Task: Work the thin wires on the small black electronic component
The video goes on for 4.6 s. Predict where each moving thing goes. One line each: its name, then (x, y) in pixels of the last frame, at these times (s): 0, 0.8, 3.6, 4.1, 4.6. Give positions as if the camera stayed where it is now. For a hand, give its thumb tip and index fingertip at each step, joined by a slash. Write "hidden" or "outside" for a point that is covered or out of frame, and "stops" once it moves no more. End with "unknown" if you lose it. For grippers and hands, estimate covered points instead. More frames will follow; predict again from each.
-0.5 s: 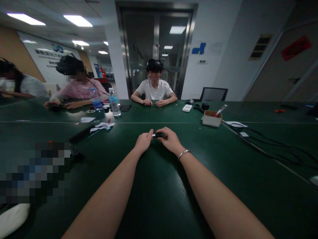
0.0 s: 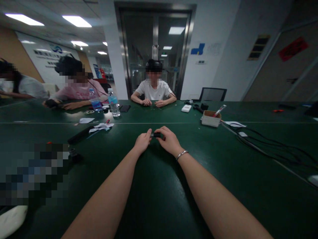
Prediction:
small black adapter block: (158, 135) (159, 135) (235, 144) hidden hidden
small black adapter block: (76, 157) (76, 157) hidden (156, 139) (156, 138)
left hand: (151, 129)/(152, 140) (154, 133)/(154, 136) (117, 144)/(120, 141) (160, 142)/(160, 140) (159, 141)/(159, 138)
right hand: (158, 138)/(154, 133) (160, 138)/(157, 133) (232, 139)/(234, 139) unknown

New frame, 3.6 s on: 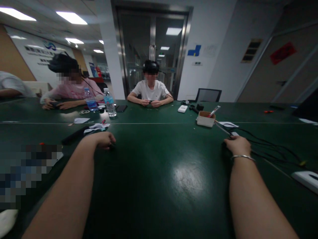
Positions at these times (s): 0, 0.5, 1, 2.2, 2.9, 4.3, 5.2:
left hand: (113, 145)/(115, 142) (156, 142)/(156, 140) (155, 141)/(155, 139) (152, 133)/(151, 141) (149, 130)/(148, 139) (154, 135)/(151, 138) (150, 131)/(148, 139)

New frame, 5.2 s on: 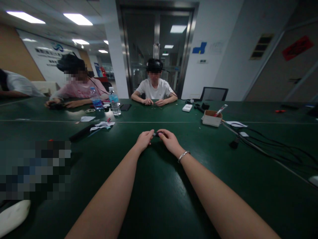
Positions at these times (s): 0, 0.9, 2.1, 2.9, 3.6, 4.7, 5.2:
left hand: (155, 130)/(153, 138) (156, 132)/(156, 133) (154, 131)/(156, 131) (154, 131)/(157, 134) (156, 133)/(157, 132) (156, 133)/(157, 133) (156, 136)/(156, 133)

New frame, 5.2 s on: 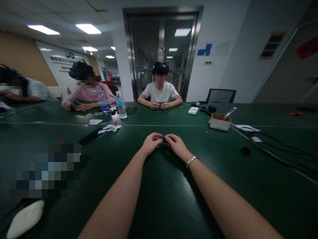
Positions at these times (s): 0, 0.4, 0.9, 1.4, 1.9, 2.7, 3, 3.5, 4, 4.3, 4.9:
right hand: (165, 138)/(164, 137) (166, 138)/(166, 134) (166, 139)/(166, 134) (166, 142)/(168, 127) (168, 139)/(168, 129) (168, 137)/(166, 134) (168, 136)/(165, 134) stops

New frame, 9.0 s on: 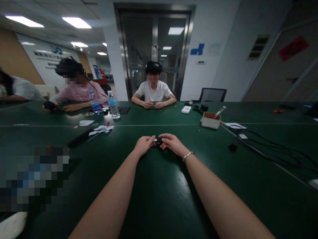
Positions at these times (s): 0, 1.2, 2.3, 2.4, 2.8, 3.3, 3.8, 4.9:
left hand: (155, 136)/(155, 143) (155, 137)/(155, 133) (156, 136)/(155, 141) (156, 135)/(155, 141) (155, 134)/(155, 141) (153, 133)/(153, 142) (156, 135)/(155, 141) (155, 139)/(155, 136)

